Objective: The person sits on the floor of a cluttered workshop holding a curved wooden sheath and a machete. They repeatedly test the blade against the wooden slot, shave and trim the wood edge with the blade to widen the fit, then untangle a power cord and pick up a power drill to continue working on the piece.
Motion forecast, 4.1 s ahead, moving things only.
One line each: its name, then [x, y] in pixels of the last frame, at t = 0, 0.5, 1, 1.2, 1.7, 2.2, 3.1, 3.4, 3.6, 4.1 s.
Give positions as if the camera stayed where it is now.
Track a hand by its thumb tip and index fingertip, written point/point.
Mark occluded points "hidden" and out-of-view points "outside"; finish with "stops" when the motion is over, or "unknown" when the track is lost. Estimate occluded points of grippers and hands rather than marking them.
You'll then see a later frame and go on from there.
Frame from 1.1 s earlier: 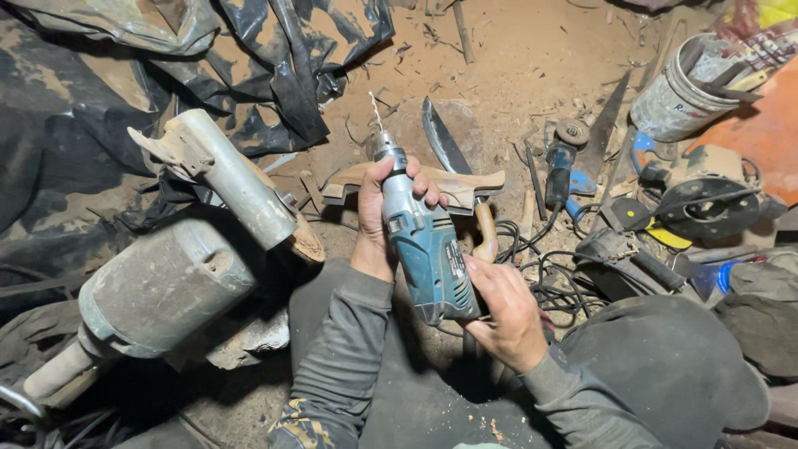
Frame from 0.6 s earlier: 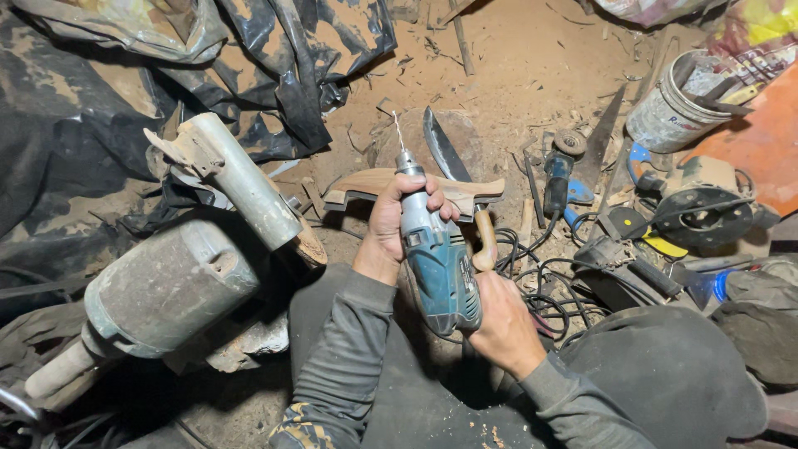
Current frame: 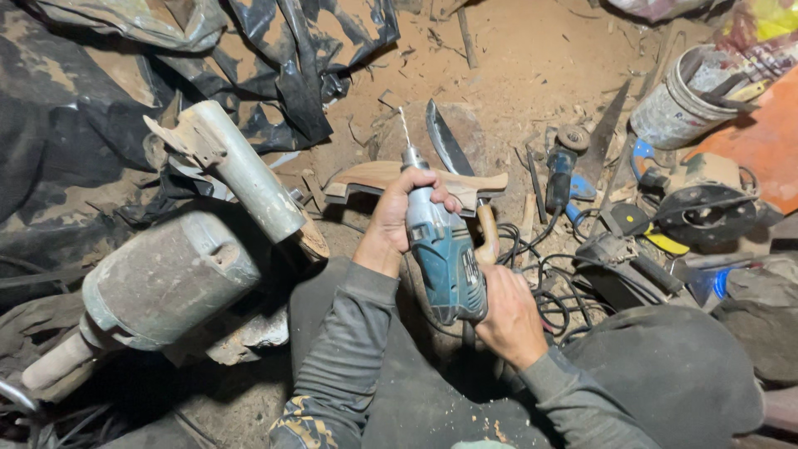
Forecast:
teal and silver power drill: [438, 252] [444, 248] [446, 241] [453, 236] [448, 244] [453, 251] [442, 243] [441, 246] stops
thin twist drill bit: [405, 126] [397, 138] [390, 151] [389, 150] [385, 147] [397, 140] [378, 140] [382, 134] [390, 131] hidden
left hand: [430, 174]/[432, 191] [425, 171]/[425, 182] [419, 167]/[420, 182] [414, 171]/[417, 182] [421, 170]/[422, 179] [433, 177]/[431, 192] [414, 169]/[411, 179] [416, 169]/[416, 186] [423, 173]/[420, 191] [390, 132]/[417, 137]
right hand: [481, 309]/[480, 262] [487, 304]/[490, 257] [493, 296]/[496, 252] [499, 286]/[508, 242] [478, 296]/[482, 249] [492, 296]/[497, 246] [487, 302]/[487, 259] [480, 297]/[495, 248] [489, 299]/[487, 266] [478, 302]/[483, 263]

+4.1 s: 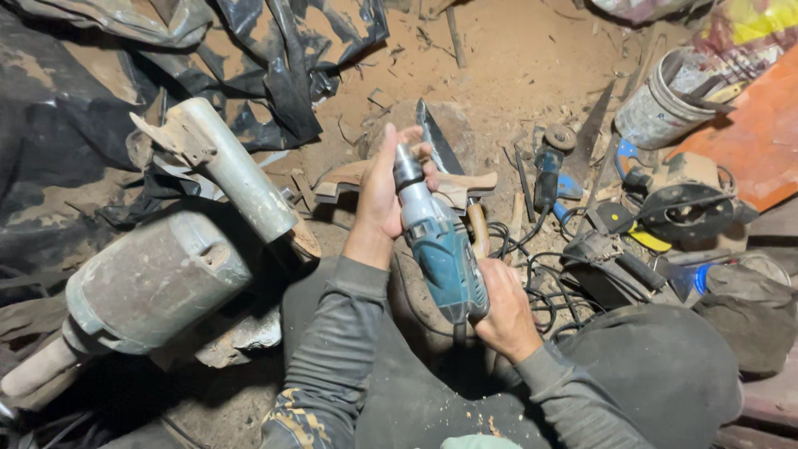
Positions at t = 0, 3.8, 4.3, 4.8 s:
left hand: [384, 132]/[410, 137] outside outside outside

